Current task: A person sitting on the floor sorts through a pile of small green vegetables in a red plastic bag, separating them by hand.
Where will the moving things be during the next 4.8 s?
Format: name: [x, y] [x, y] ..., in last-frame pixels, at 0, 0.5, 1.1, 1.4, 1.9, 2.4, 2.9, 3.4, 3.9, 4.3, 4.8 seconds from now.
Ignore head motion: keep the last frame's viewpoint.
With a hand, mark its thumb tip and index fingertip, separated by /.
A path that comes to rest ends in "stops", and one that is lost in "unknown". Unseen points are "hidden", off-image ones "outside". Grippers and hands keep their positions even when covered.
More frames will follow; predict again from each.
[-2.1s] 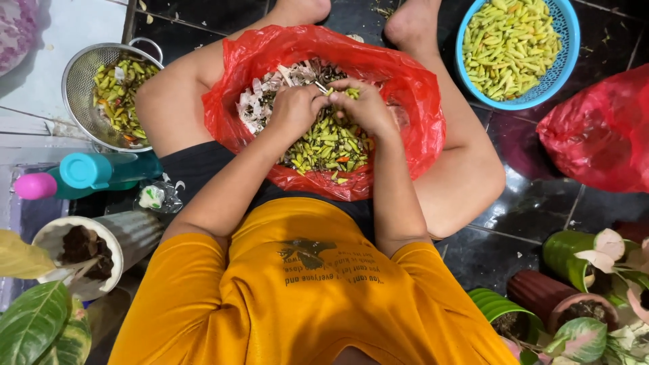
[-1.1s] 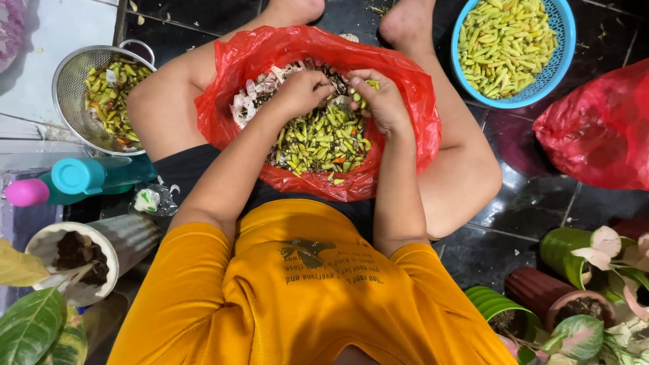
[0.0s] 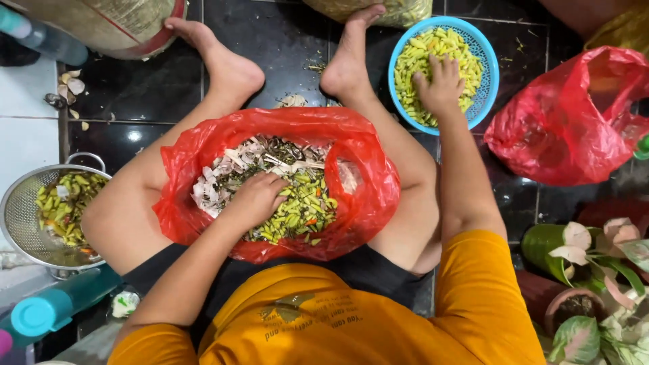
handful of small green chilies: hidden hidden [272, 182] [284, 183] [288, 183] [307, 170] [311, 173] [315, 175] [329, 153] hidden hidden
left hand: [287, 200]/[290, 186] [272, 182]/[274, 172] [264, 186]/[269, 181] [274, 188]/[275, 187] [284, 197]/[284, 200] [280, 184]/[278, 184] [295, 184]/[289, 181] [307, 175]/[306, 177] [304, 186]/[309, 176] [303, 186]/[300, 182] [286, 181]/[286, 166]
right hand: [418, 71]/[431, 53] [424, 63]/[449, 38] [285, 177]/[281, 166] [285, 184]/[280, 171] [292, 180]/[288, 170] [312, 158]/[299, 159] [302, 169]/[300, 166] [316, 171]/[314, 163] [331, 159]/[328, 143] [325, 160]/[324, 150] [294, 181]/[292, 170]

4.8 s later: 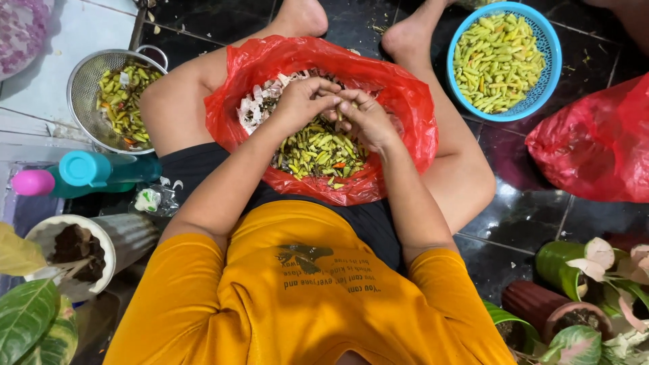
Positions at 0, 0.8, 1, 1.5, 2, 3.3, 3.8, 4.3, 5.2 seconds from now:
handful of small green chilies: hidden [364, 109] [341, 117] [355, 108] [336, 119] [340, 114] [358, 114] [343, 115] [353, 119]
left hand: [334, 98]/[337, 85] [314, 127]/[323, 117] [324, 115]/[320, 107] [327, 120]/[323, 124] [310, 123]/[306, 125] [321, 114]/[324, 114] [326, 148]/[319, 139] [326, 105]/[322, 109] [321, 128]/[317, 123]
right hand: [340, 105]/[340, 96] [346, 111]/[349, 103] [322, 123]/[329, 106] [340, 109]/[342, 101] [319, 132]/[317, 110] [328, 116]/[328, 106] [358, 95]/[355, 100] [327, 116]/[330, 109] [335, 126]/[334, 110]

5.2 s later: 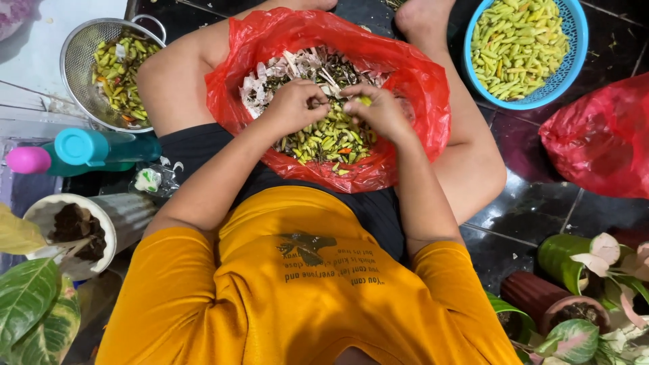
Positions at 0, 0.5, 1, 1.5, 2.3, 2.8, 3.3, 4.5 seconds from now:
handful of small green chilies: [362, 102] [352, 108] [524, 27] hidden hidden hidden hidden hidden
handful of small green chilies: hidden hidden hidden hidden [314, 91] [309, 110] hidden hidden
left hand: [328, 111]/[324, 106] [327, 108]/[329, 113] [303, 116]/[292, 127] [311, 119]/[303, 118] [306, 105]/[305, 102] [290, 87]/[295, 84] [288, 101]/[292, 94] [291, 103]/[289, 97]
right hand: [343, 110]/[343, 93] [332, 116]/[333, 104] [528, 1]/outside [515, 23]/[521, 19] [321, 90]/[322, 84] [312, 108]/[313, 100] [317, 114]/[322, 105] [322, 99]/[321, 93]

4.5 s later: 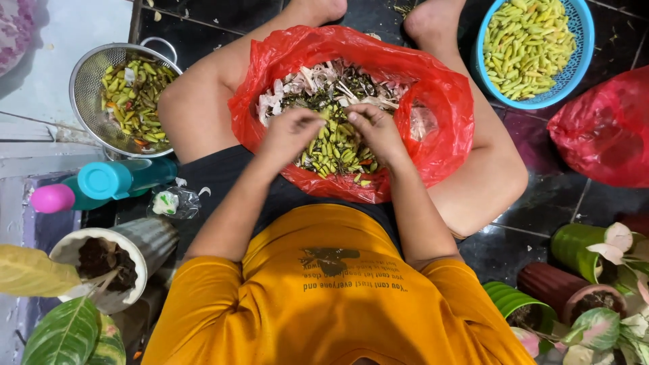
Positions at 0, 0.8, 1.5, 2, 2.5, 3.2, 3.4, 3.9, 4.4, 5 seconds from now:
handful of small green chilies: hidden hidden [365, 116] [336, 111] [346, 116] [360, 122] [364, 124] [358, 130] [380, 120] [365, 123]
left hand: [323, 125]/[321, 119] [334, 138]/[333, 138] [320, 133]/[321, 126] [330, 121]/[331, 113] [330, 125]/[332, 128] [336, 144]/[325, 136] [339, 139]/[331, 132] [345, 132]/[347, 138] [323, 124]/[321, 123] [323, 112]/[323, 110]
right hand: [350, 117]/[347, 110] [337, 133]/[338, 119] [359, 118]/[358, 111] [349, 113]/[349, 111] [333, 134]/[336, 126] [372, 108]/[370, 108] [349, 127]/[350, 112] [359, 118]/[350, 121] [364, 118]/[365, 115] [331, 136]/[340, 134]

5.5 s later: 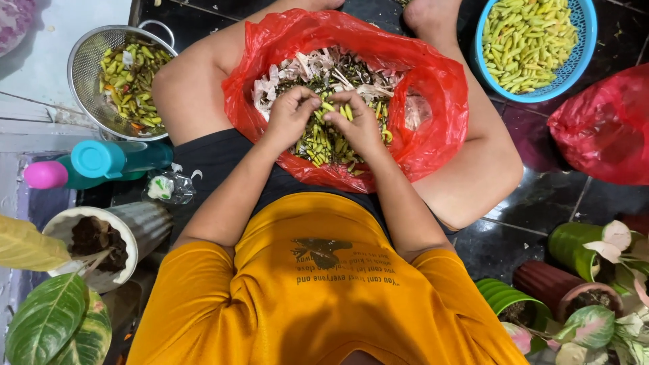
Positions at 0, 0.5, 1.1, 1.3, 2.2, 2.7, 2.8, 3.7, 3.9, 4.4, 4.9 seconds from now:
handful of small green chilies: [344, 112] [364, 110] [341, 125] [336, 124] [344, 122] [338, 116] [336, 115] [419, 94] [524, 42] hidden hidden
left hand: [319, 98]/[320, 98] [300, 119]/[302, 111] [296, 134]/[294, 122] [308, 128]/[307, 114] [307, 123]/[308, 115] [312, 109]/[312, 107] [314, 105]/[314, 108] [308, 105]/[301, 104] [318, 128]/[311, 114] [325, 136]/[319, 135] [323, 119]/[327, 117]
right hand: [322, 113]/[329, 92] [361, 92]/[360, 92] [337, 108]/[334, 105] [339, 98]/[325, 107] [340, 101]/[338, 102] [324, 118]/[323, 107] [325, 118]/[325, 105] [404, 82]/[406, 79] [525, 25]/[531, 21] [506, 41]/[533, 23] [336, 116]/[334, 107]

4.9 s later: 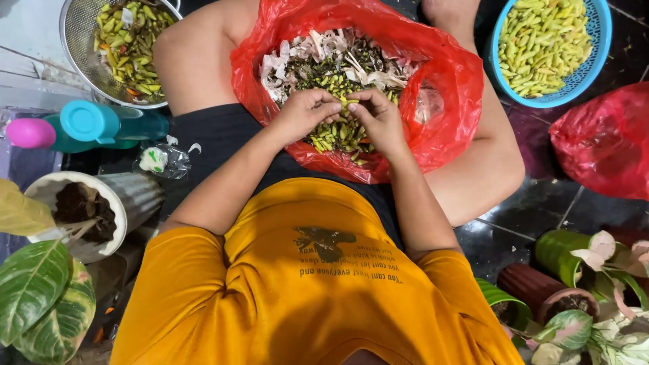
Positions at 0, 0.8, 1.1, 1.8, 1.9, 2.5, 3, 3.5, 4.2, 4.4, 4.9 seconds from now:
handful of small green chilies: [346, 103] hidden hidden [367, 112] [368, 111] [355, 92] [344, 76] [350, 85] stops
left hand: [338, 105]/[341, 104] [330, 123]/[325, 117] [343, 123]/[338, 115] [315, 74]/[310, 76] [316, 77]/[311, 75] [331, 80]/[320, 71] [328, 63]/[327, 69] [320, 51]/[318, 55] [308, 69]/[320, 53] [322, 85]/[320, 75] [329, 85]/[323, 73]
right hand: [351, 103]/[350, 93] [348, 110]/[351, 101] [343, 109]/[342, 102] [368, 96]/[362, 97] [368, 92]/[363, 97] [348, 93]/[347, 92] [328, 74]/[332, 67] [347, 84]/[343, 84] [346, 82]/[342, 74] [346, 81]/[342, 74] [332, 84]/[335, 73]

